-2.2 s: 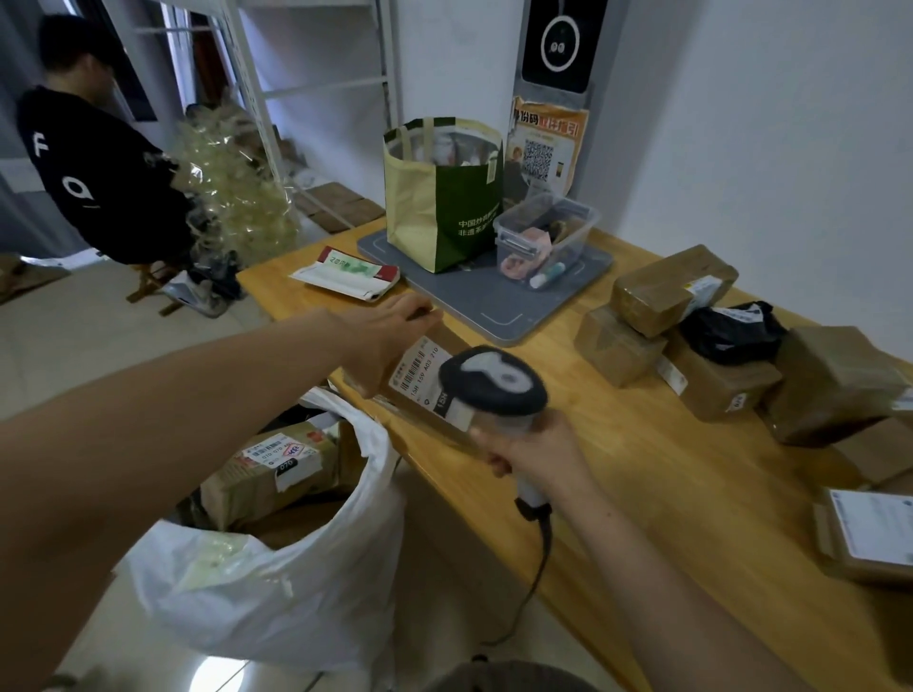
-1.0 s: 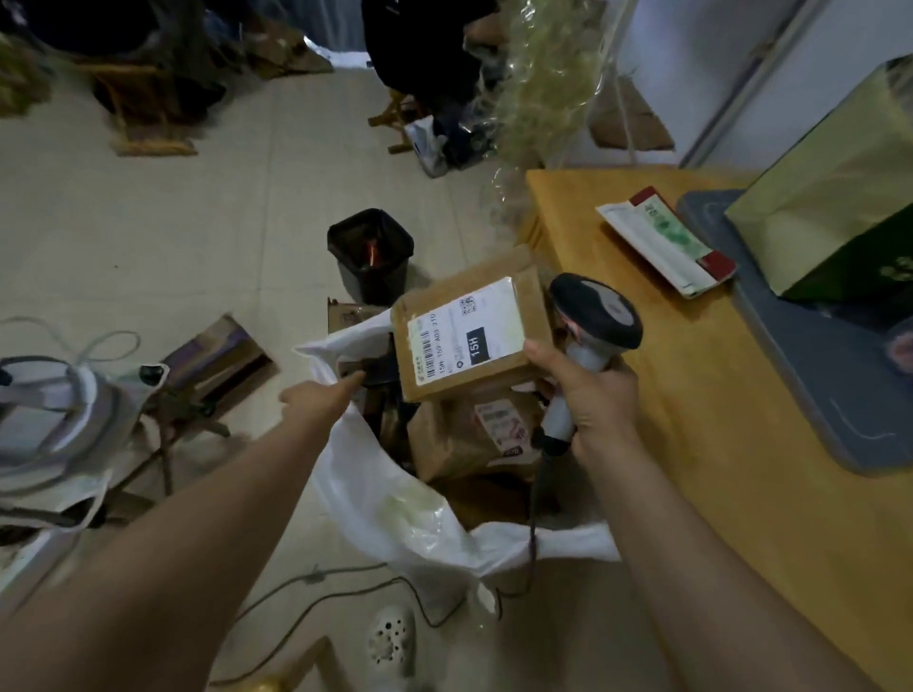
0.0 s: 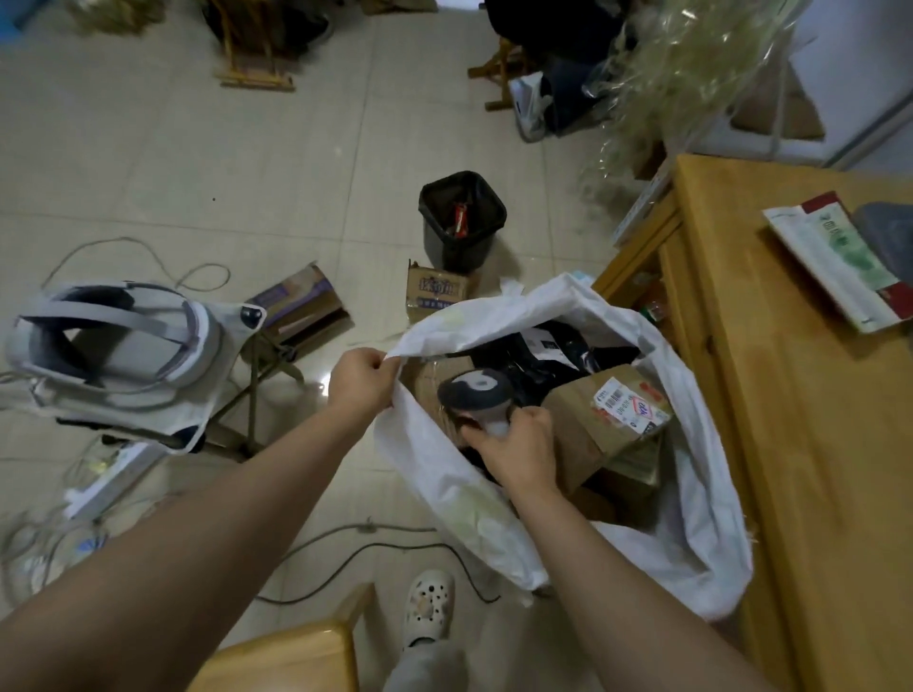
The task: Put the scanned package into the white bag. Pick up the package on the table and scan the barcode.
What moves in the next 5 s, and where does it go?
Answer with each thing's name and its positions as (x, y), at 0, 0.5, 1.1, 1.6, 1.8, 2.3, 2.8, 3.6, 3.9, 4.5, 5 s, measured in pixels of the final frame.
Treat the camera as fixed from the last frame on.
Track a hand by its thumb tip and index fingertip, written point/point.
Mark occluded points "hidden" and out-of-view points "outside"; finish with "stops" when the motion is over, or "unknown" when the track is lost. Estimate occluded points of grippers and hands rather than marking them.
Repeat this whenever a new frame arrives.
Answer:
handheld barcode scanner: (482, 402) (445, 410) outside outside outside outside outside outside outside outside outside
large white woven bag: (571, 457) (570, 453) (514, 434) stops
flat cardboard box with white label: (432, 388) (411, 387) (428, 389) stops
long cardboard box with small label: outside outside outside outside outside outside outside outside outside (768, 528) (698, 504)
left hand: (397, 355)/(399, 375) (383, 358)/(380, 375) (797, 481)/(794, 417) outside outside outside outside outside outside (713, 510)/(655, 406) (646, 530)/(655, 460)
right hand: (467, 426)/(490, 421) (436, 430)/(450, 431) (901, 579)/(887, 586) outside outside outside outside outside outside outside outside

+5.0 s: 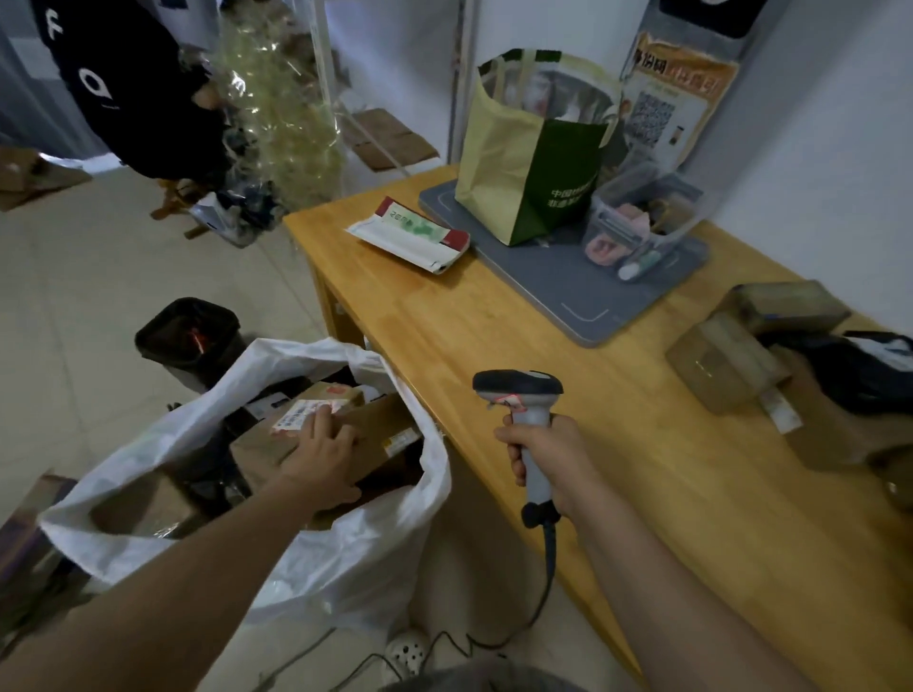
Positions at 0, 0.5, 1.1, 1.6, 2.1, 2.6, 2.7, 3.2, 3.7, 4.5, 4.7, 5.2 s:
handheld barcode scanner: (528, 424) (722, 424) (859, 465) (812, 472) (803, 482) (758, 455) (769, 460) (758, 474) (656, 430) (584, 407) (550, 396) (456, 411)
small taped cardboard box: (725, 362) (725, 362) (713, 370) (649, 366) (658, 401) (644, 449) (658, 437) (622, 378) (536, 360) (470, 353) (440, 351) (210, 358)
left hand: (362, 488)/(350, 435) (587, 385)/(571, 335) (732, 396)/(786, 349) (668, 438)/(651, 336) (660, 414)/(658, 361) (648, 469)/(621, 356) (690, 498)/(632, 385) (598, 399)/(633, 307) (508, 364)/(581, 282) (443, 369)/(500, 271) (417, 373)/(454, 276) (243, 362)/(169, 328)
right hand: (494, 434)/(502, 432) (685, 407)/(691, 420) (822, 444)/(827, 455) (775, 455)/(778, 465) (766, 466)/(765, 473) (717, 453)/(727, 464) (725, 455)/(740, 469) (716, 480)/(729, 499) (631, 460)/(655, 454) (562, 444)/(584, 430) (526, 437)/(547, 414) (434, 441)/(444, 435)

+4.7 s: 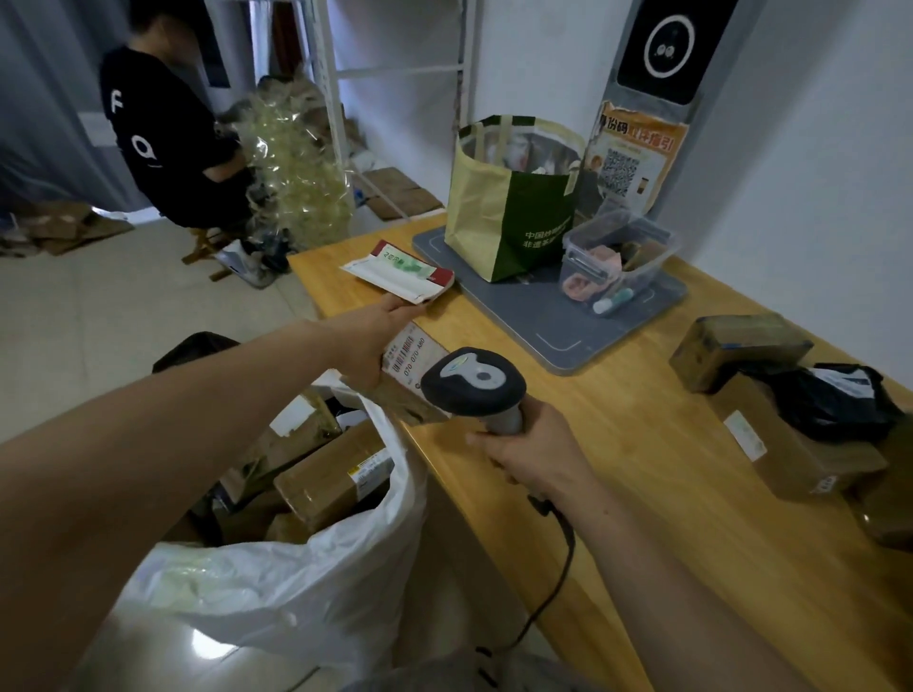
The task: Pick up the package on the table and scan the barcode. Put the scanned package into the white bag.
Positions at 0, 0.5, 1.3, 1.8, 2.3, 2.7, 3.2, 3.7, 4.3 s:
handheld barcode scanner: (485, 399) (412, 419) (353, 347) (314, 345) (304, 340) (247, 330) (221, 380) (158, 421) (297, 365)
large white woven bag: (292, 549) (292, 549) (292, 549) (292, 549) (304, 530) (271, 488) (255, 462) (224, 437) (444, 379)
small taped cardboard box: (409, 371) (204, 373) (282, 403) (276, 410) (266, 375) (210, 384) (149, 421) stops
left hand: (381, 386)/(419, 301) (227, 372)/(167, 342) (224, 391)/(230, 378) (215, 406)/(234, 397) (168, 429)/(171, 428) (132, 381)/(138, 386) (137, 384)/(142, 387) (128, 394)/(138, 395) (249, 364)/(256, 335)
right hand: (464, 437)/(481, 415) (390, 447)/(400, 441) (312, 360)/(338, 357) (280, 367)/(302, 368) (269, 350)/(293, 353) (190, 346)/(251, 342) (205, 394)/(214, 394) (153, 443)/(174, 435) (272, 376)/(275, 379)

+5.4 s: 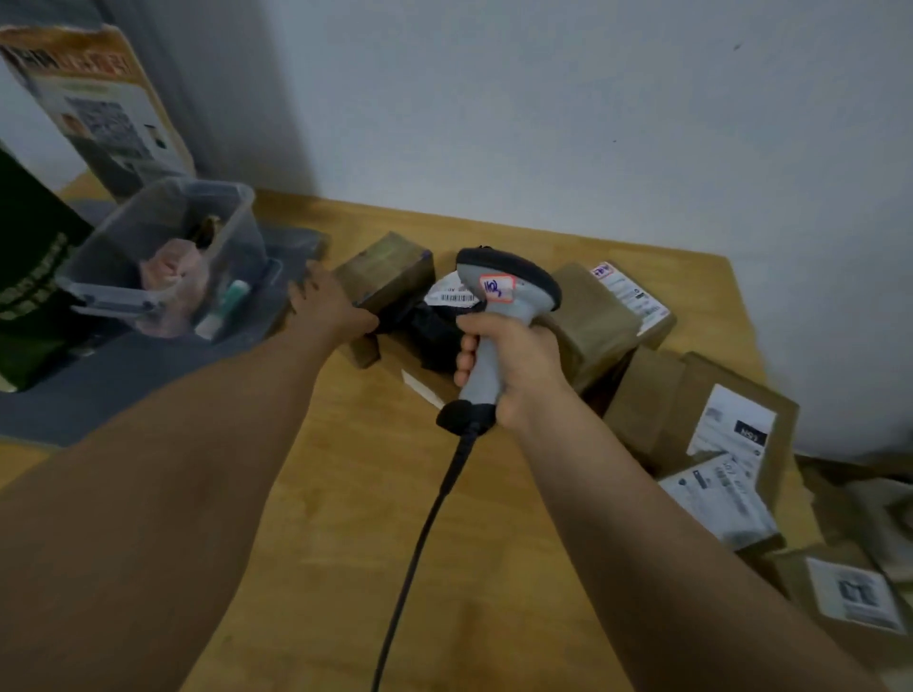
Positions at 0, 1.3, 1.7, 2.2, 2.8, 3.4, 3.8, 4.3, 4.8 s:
handheld barcode scanner: (495, 325) (361, 549) (296, 567) (168, 650) (107, 671) outside outside outside outside
cardboard box with 060 label and red sticker: (382, 285) (261, 574) (186, 546) (93, 565) (65, 590) outside outside outside outside
left hand: (367, 322)/(304, 261) (203, 585)/(204, 588) (156, 607)/(145, 558) (75, 639)/(47, 608) (52, 660)/(8, 628) outside outside outside outside
right hand: (449, 329)/(465, 335) (316, 590)/(340, 550) (236, 618)/(255, 565) (97, 684)/(115, 686) outside outside outside outside outside

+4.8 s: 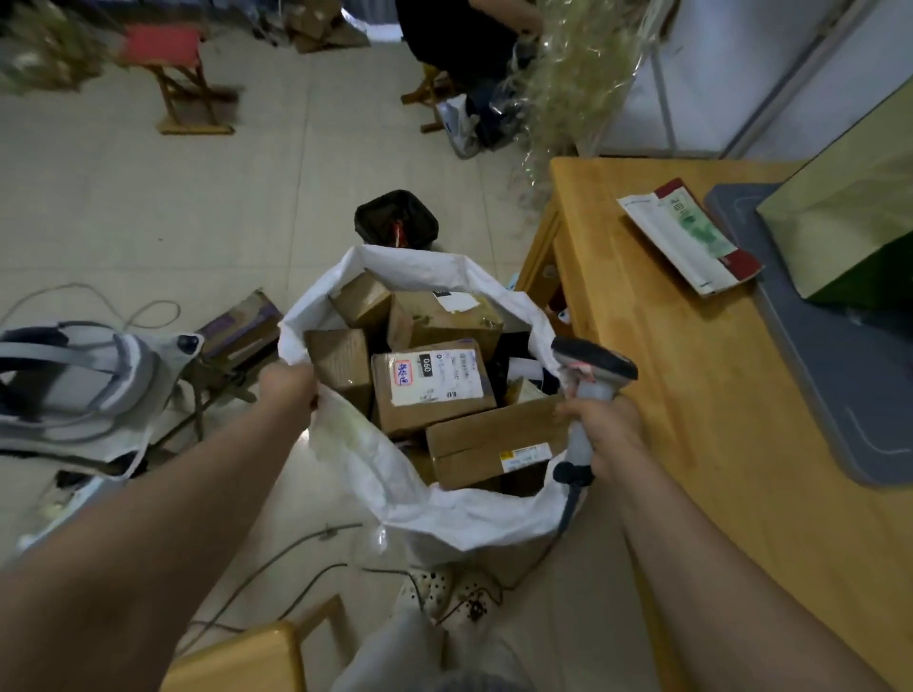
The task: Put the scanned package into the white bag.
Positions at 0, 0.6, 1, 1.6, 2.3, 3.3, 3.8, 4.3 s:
handheld barcode scanner: (589, 395) (564, 386) (516, 431) (547, 298) (550, 257) (523, 313) (562, 282) (598, 298)
large white woven bag: (428, 407) (410, 417) (384, 422) (416, 431) (420, 408) (426, 431) (410, 411) (425, 430)
left hand: (304, 380)/(307, 388) (279, 362)/(279, 386) (236, 372)/(232, 382) (441, 387)/(444, 324) (429, 400)/(437, 357) (311, 346)/(293, 350) (295, 267)/(302, 292) (236, 279)/(164, 271)
right hand: (555, 408)/(574, 403) (524, 399)/(536, 385) (481, 451)/(488, 429) (530, 319)/(540, 309) (534, 293)/(544, 276) (499, 336)/(510, 316) (534, 308)/(542, 291) (574, 326)/(590, 313)

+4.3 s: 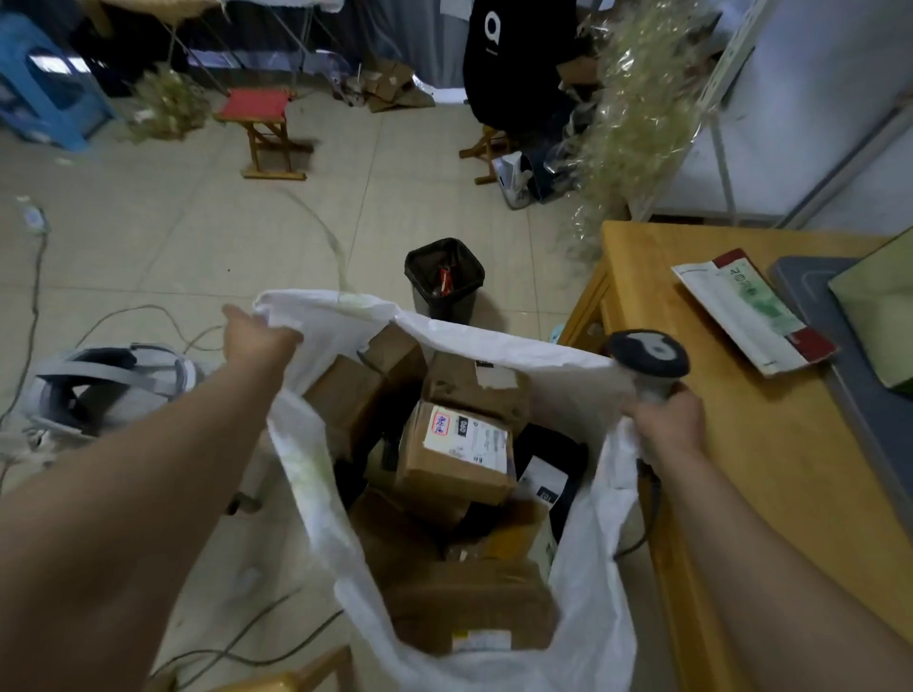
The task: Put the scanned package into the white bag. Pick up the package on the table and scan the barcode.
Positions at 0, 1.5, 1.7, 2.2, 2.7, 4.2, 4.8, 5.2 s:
handheld barcode scanner: (649, 371) (659, 367) (697, 362) (661, 476) (750, 583) hidden outside outside
large white woven bag: (456, 492) (462, 476) (471, 450) (460, 462) (477, 427) stops
left hand: (291, 326)/(229, 314) (330, 339)/(315, 365) (320, 314)/(308, 350) (400, 428)/(369, 359) (511, 650)/(516, 614) outside outside outside
right hand: (622, 398)/(640, 386) (629, 396)/(642, 386) (654, 390)/(678, 376) (630, 501)/(647, 489) (714, 608)/(721, 612) unknown

